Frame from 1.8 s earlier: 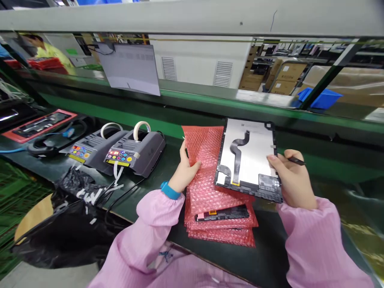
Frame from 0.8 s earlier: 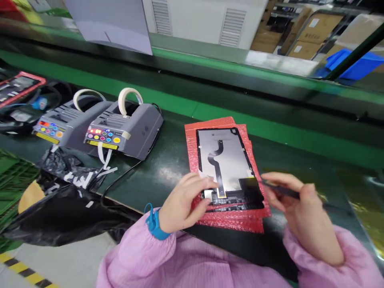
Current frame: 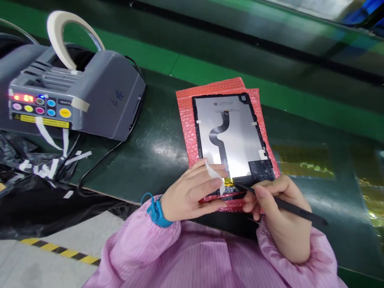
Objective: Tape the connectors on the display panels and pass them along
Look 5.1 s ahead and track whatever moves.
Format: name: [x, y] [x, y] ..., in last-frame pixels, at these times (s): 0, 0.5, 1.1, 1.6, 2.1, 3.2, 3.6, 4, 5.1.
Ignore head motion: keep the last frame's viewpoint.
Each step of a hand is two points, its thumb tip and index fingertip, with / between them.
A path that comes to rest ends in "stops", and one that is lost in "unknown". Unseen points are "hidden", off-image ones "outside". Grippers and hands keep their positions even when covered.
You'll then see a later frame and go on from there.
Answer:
black tweezers: [282, 204] [280, 205] [279, 204] [280, 205] hidden [244, 115] [248, 117] [72, 70] [271, 107]
white tape strip: [215, 176] [216, 177] [216, 177] [217, 182] [246, 224] [218, 169] [211, 154] [80, 111] [81, 93]
white tape strip: hidden hidden hidden hidden hidden [31, 136] [31, 136] [28, 153] [219, 140]
left hand: [225, 206]/[225, 179] [225, 206]/[226, 179] [225, 205]/[230, 177] [225, 203]/[235, 185] [227, 223]/[251, 229] [196, 157]/[204, 148] [209, 158]/[212, 157] [49, 168]/[71, 164] [176, 169]/[185, 150]

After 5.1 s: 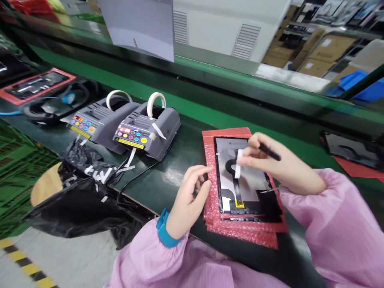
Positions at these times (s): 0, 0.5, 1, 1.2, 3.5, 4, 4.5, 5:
black tweezers: [266, 150] [249, 156] [288, 144] [281, 164] hidden [287, 146] hidden hidden
display panel with flex cable: hidden hidden [344, 141] [344, 141] hidden hidden [262, 146] [245, 145]
red bubble wrap bag: hidden hidden [349, 158] [349, 158] [304, 117] [288, 141] [269, 170] [259, 165]
white tape strip: [239, 163] [229, 163] [179, 140] stops
left hand: [208, 180]/[213, 169] [226, 185]/[231, 177] [212, 168]/[203, 148] [212, 157]/[198, 139] [306, 154]/[294, 147] unknown
right hand: [235, 158]/[259, 150] [227, 163]/[245, 156] [263, 142]/[284, 143] [266, 158]/[286, 159] [303, 122]/[301, 118] [275, 152]/[282, 149] [287, 157]/[294, 159] [270, 145]/[270, 144]

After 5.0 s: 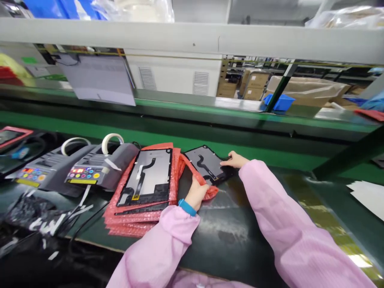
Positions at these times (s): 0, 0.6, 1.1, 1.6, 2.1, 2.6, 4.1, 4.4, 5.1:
black tweezers: hidden [264, 162] [338, 170] [265, 205] [249, 213] [265, 207] [239, 248] [237, 245] [230, 252]
display panel with flex cable: [207, 164] [238, 166] [285, 153] [227, 194] [213, 201] stops
red bubble wrap bag: [198, 178] [209, 189] [215, 204] [210, 203] stops
yellow tape piece: hidden hidden hidden hidden hidden [244, 198] [210, 233] [209, 231] [222, 215]
left hand: [214, 185]/[203, 170] [215, 192]/[213, 190] [202, 200]/[199, 185] [209, 240]/[212, 232] [186, 253]/[196, 251] [212, 263]/[224, 247] [204, 252]/[208, 250] [204, 250]/[205, 249] [205, 251]/[208, 245]
right hand: [221, 159]/[223, 158] [247, 163]/[260, 161] [308, 167]/[318, 166] [248, 199]/[262, 203] [233, 208]/[245, 213] [259, 197]/[256, 200] [222, 238]/[231, 249] [224, 236]/[231, 245] [222, 246]/[220, 252]

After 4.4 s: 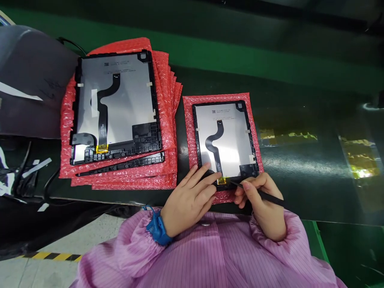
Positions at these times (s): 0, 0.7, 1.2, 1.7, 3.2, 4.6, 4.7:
black tweezers: [263, 195] [244, 195] [259, 191] [249, 200] [277, 204] [258, 203] [259, 203]
yellow tape piece: [223, 181] [237, 159] [263, 157] [245, 182] [236, 181] [222, 181] [222, 181]
left hand: [213, 195]/[214, 193] [215, 195]/[217, 188] [212, 194]/[218, 187] [209, 193]/[218, 187] [212, 194]/[220, 176] [206, 194]/[220, 183] [205, 194]/[222, 184]
right hand: [243, 185]/[251, 192] [233, 187]/[233, 196] [231, 193]/[250, 197] [235, 194]/[232, 205] [266, 195]/[249, 186] [235, 191]/[241, 196] [235, 191]/[241, 196]

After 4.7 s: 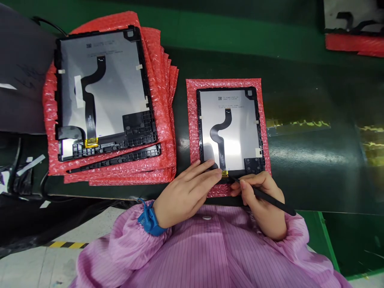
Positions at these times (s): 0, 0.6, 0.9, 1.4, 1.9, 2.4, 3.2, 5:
black tweezers: [264, 196] [280, 198] [282, 203] [288, 221] [299, 189] [291, 116] [234, 117] hidden
white tape strip: hidden outside outside outside [226, 194] [240, 128] [210, 133] hidden
left hand: [207, 188]/[224, 176] [220, 193]/[237, 190] [139, 221]/[147, 209] outside [220, 226]/[230, 193] [225, 182]/[228, 157] [225, 175]/[222, 155] unknown
right hand: [239, 183]/[245, 189] [264, 185]/[268, 191] [265, 190]/[259, 194] [264, 200]/[254, 194] [236, 190]/[269, 183] [235, 125]/[274, 118] [206, 120]/[230, 112] unknown

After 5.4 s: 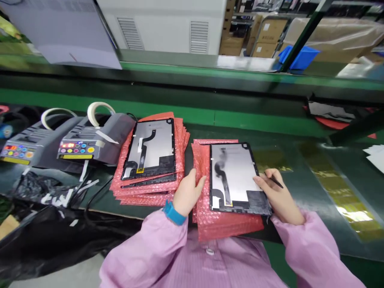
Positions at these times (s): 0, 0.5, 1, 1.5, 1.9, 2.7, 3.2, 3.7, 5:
black tweezers: [276, 181] [258, 182] [285, 176] [282, 175] [285, 180] [248, 216] [258, 212] [258, 214] [250, 218]
display panel with flex cable: [236, 178] [225, 179] [222, 176] stops
red bubble wrap bag: [223, 192] [222, 181] [220, 172] stops
yellow tape piece: hidden hidden [259, 168] [259, 168] [257, 173] [220, 206] [230, 201] hidden [221, 207]
left hand: [206, 175]/[204, 175] [193, 168]/[192, 158] [222, 233]/[227, 203] [217, 217]/[227, 205] [218, 218]/[227, 205] [214, 217]/[219, 211] stops
right hand: [254, 176]/[269, 178] [239, 179]/[254, 181] [270, 165]/[273, 170] [260, 167]/[272, 173] [266, 170]/[278, 180] [230, 205]/[239, 219] [244, 201]/[253, 216] [247, 207]/[252, 217] [229, 209]/[238, 221]

